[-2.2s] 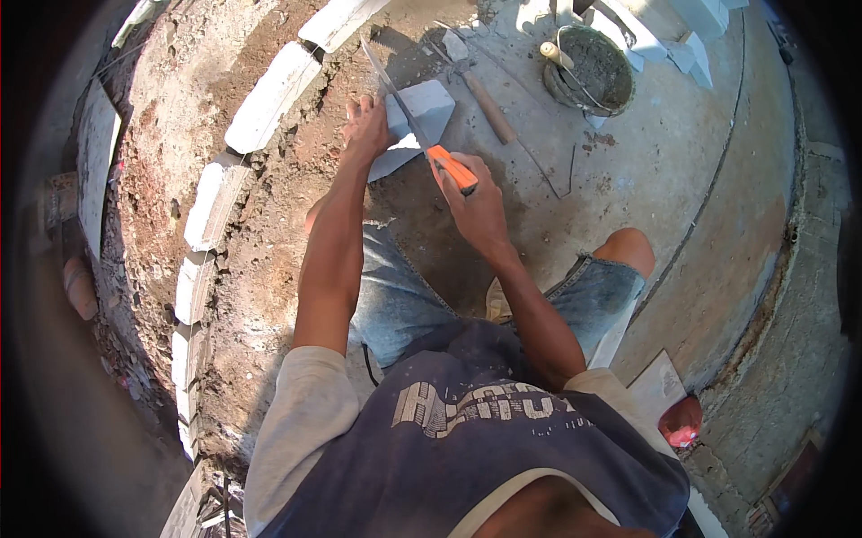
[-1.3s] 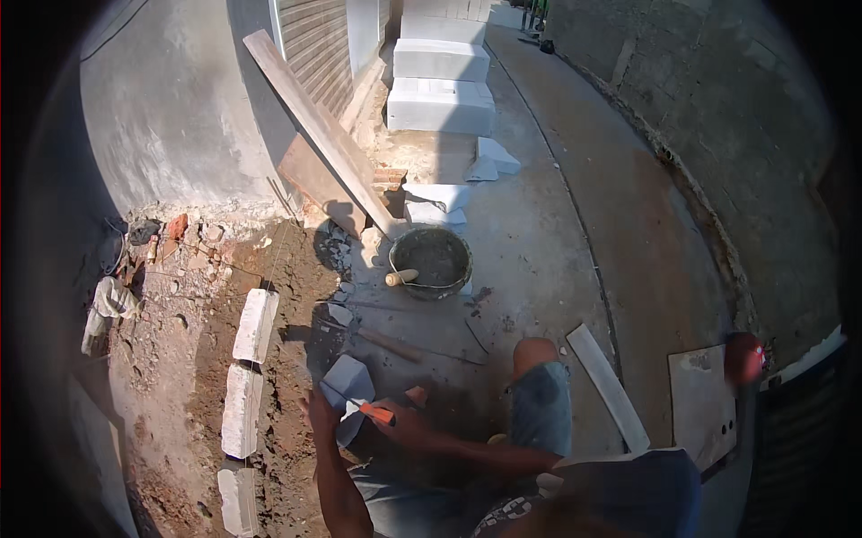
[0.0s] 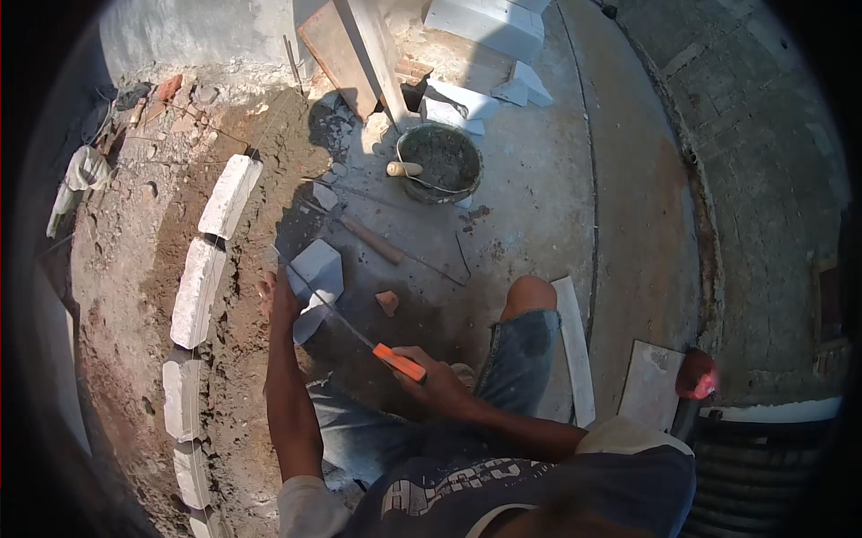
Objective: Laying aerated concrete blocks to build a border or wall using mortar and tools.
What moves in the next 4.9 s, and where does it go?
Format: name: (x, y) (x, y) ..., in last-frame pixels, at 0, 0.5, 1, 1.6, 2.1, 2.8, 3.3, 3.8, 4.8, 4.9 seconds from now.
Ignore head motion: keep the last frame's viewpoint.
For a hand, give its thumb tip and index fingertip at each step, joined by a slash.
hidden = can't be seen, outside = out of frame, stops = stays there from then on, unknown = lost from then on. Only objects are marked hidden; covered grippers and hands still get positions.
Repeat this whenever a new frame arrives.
hand saw with orange handle: (356, 332) (340, 300) (334, 283) (375, 347) (397, 355) (343, 293) (339, 289) (344, 301) (383, 349) (392, 356)
white aerated concrete block: (314, 285) (326, 276) (326, 272) (316, 282) (314, 274) (328, 273) (324, 268) (324, 273) (308, 282) (306, 281)
left hand: (304, 302)/(283, 267) (315, 286)/(298, 254) (315, 277)/(298, 248) (304, 291)/(288, 259) (302, 284)/(285, 248) (317, 289)/(296, 251) (318, 286)/(296, 254) (318, 293)/(298, 258) (308, 293)/(285, 256) (304, 293)/(280, 256)
right hand: (399, 375)/(398, 349) (375, 334)/(377, 314) (372, 316)/(368, 294) (423, 378)/(417, 356) (451, 391)/(443, 369) (394, 338)/(386, 314) (386, 334)/(393, 313) (386, 328)/(392, 316) (414, 361)/(418, 349) (432, 375)/(436, 362)

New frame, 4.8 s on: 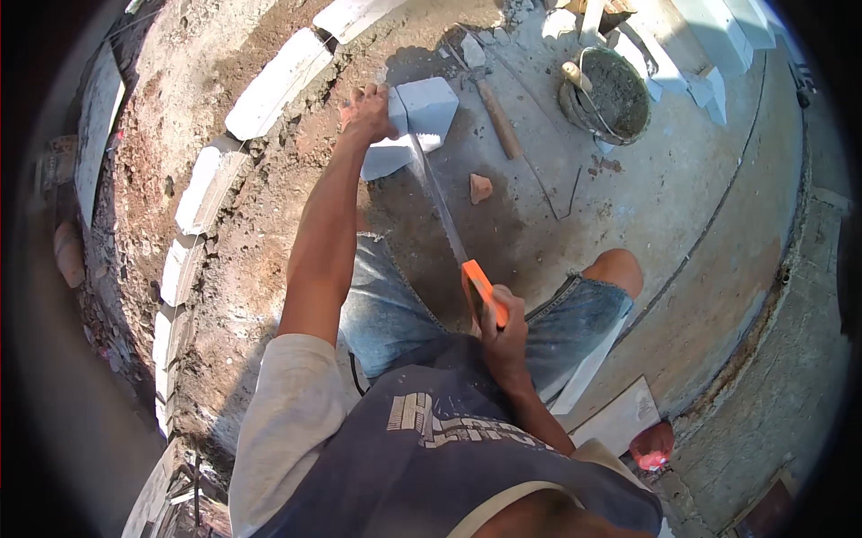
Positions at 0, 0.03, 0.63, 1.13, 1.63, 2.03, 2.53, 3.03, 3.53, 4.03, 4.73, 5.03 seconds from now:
hand saw with orange handle: (454, 238) (460, 251) (447, 216) (440, 205) (438, 172) (456, 238) (430, 156) (431, 156) (437, 160) (443, 184) (449, 211) (457, 236)
left hand: (400, 136)/(394, 88) (396, 134)/(389, 86) (396, 134)/(390, 84) (402, 133)/(395, 85) (406, 131)/(399, 81) (396, 132)/(388, 84) (410, 134)/(394, 85) (437, 117)/(411, 79) (439, 122)/(407, 90) (432, 110)/(400, 77) stops
right hand: (479, 270)/(489, 260) (489, 296)/(500, 285) (480, 260)/(490, 250) (472, 256)/(482, 245) (471, 216)/(482, 207) (486, 287)/(495, 278) (446, 183)/(458, 179) (450, 200)/(462, 193) (463, 207)/(473, 200) (467, 241)/(480, 230) (478, 255)/(489, 244) (486, 288)/(499, 277)

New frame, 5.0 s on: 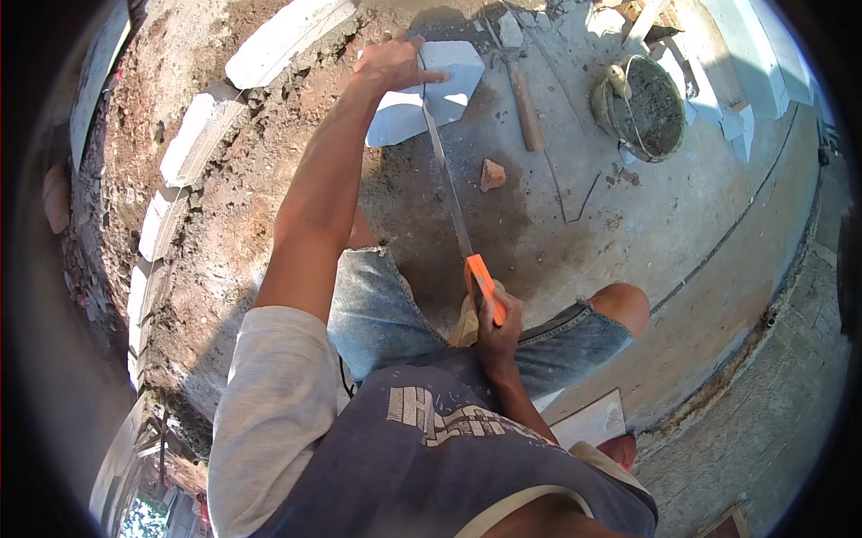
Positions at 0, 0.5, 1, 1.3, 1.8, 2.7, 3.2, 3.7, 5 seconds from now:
hand saw with orange handle: (458, 225) (463, 238) (457, 232) (448, 183) (452, 225) (453, 226) (459, 237) (452, 228) (442, 199)
right hand: (481, 285)/(496, 275) (481, 305)/(496, 294) (468, 293)/(483, 282) (465, 247)/(472, 237) (469, 283)/(477, 276) (471, 288)/(478, 282) (469, 296)/(478, 288) (472, 289)/(480, 283) (454, 258)/(460, 251)

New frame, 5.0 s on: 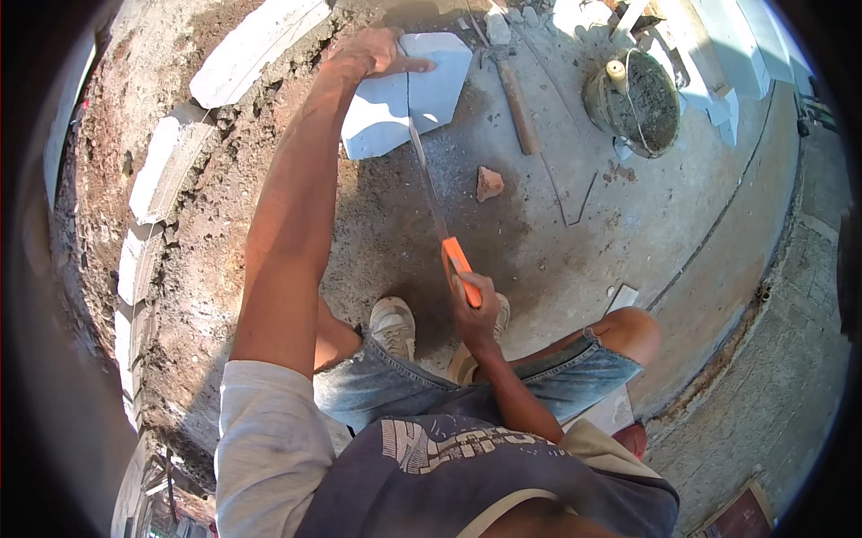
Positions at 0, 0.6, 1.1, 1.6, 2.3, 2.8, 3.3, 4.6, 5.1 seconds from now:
hand saw with orange handle: (436, 213) (447, 249) (439, 239) (437, 239) (442, 158) (443, 219) (677, 290) (622, 246) (622, 246)
white aerated concrete block: (401, 98) (392, 88) (385, 88) (379, 88) (416, 86) (384, 83) (409, 104) (409, 133) (386, 131)
white aerated concrete offcut: hidden hidden hidden hidden hidden hidden hidden (478, 138) (683, 183)
left hand: (428, 67)/(399, 25) (411, 57)/(387, 27) (417, 51)/(376, 17) (418, 50)/(380, 23) (445, 56)/(414, 24) (421, 59)/(391, 23) (430, 109)/(410, 56) (412, 157)/(421, 92) (368, 155)/(388, 86)
right hand: (455, 277)/(461, 269) (458, 312)/(466, 305) (457, 308)/(462, 300) (457, 304)/(465, 297) (454, 224)/(460, 216) (472, 301)/(478, 291) (696, 382)/(702, 371) (485, 164)/(487, 111) (695, 197)/(682, 215)

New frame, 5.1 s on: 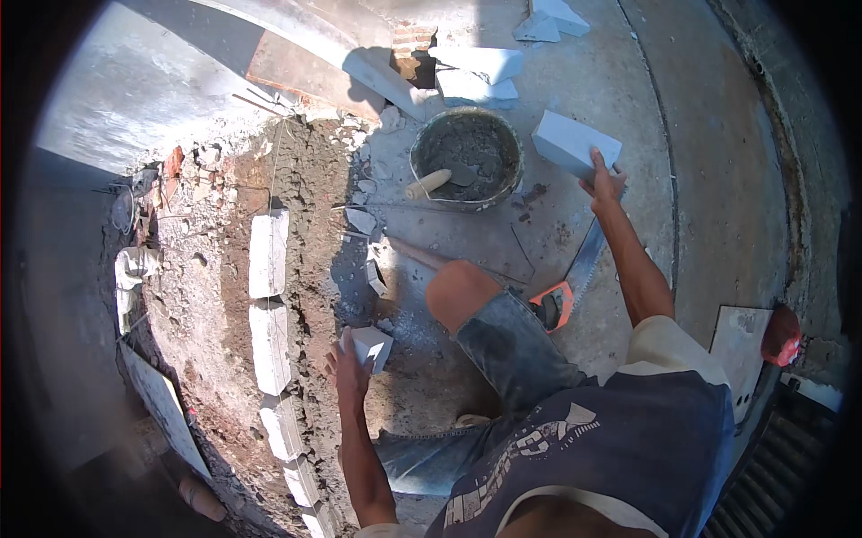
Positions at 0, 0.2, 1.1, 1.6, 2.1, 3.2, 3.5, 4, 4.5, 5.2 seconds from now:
white aerated concrete block: (368, 348) (336, 361) (249, 268) (228, 158) (274, 148) (268, 158) (277, 152) (275, 154) stops
white aerated concrete offcut: (576, 144) (548, 116) (539, 116) stops
hammer with wooden handle: (415, 254) (415, 254) (415, 254) (415, 254) (415, 254) (396, 248) (366, 229) (236, 149) (313, 192) (235, 142)
left hand: (372, 366)/(346, 329) (342, 370)/(300, 340) (247, 291)/(187, 267) (235, 155)/(223, 141) (281, 145)/(272, 129) (274, 183)/(258, 159) (282, 182)/(265, 156) (285, 179)/(259, 161) (282, 175)/(262, 157) (279, 174)/(254, 162)
right hand: (589, 148)/(609, 161) (558, 131)/(582, 139) (274, 288)/(267, 236) (414, 277)/(413, 238) (445, 309)/(452, 276) (443, 271)/(447, 248) (403, 259)/(416, 245) (273, 176)/(287, 148) (342, 223)/(363, 206) (266, 167)/(268, 138)

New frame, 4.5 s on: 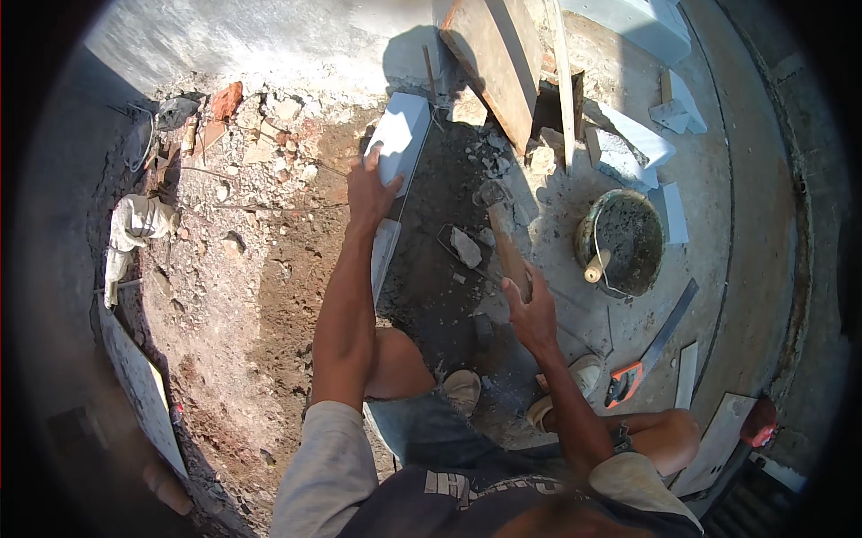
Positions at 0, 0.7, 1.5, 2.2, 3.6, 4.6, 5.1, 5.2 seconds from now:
hammer with wooden handle: (506, 242) (419, 128) (424, 160) (386, 159) (407, 135) (422, 141) (409, 165) (410, 164)
left hand: (400, 177)/(378, 144) (397, 175)/(365, 146) (404, 181)/(373, 150) (396, 183)/(363, 155) (403, 178)/(369, 144) (408, 176)/(378, 140) (409, 182)/(374, 147) (408, 179)/(372, 145)
right hand: (506, 281)/(522, 262) (438, 177)/(450, 138) (432, 174)/(440, 143) (413, 179)/(417, 143) (436, 178)/(443, 141) (445, 177)/(448, 146) (448, 215)/(448, 184) (446, 204)/(447, 172)

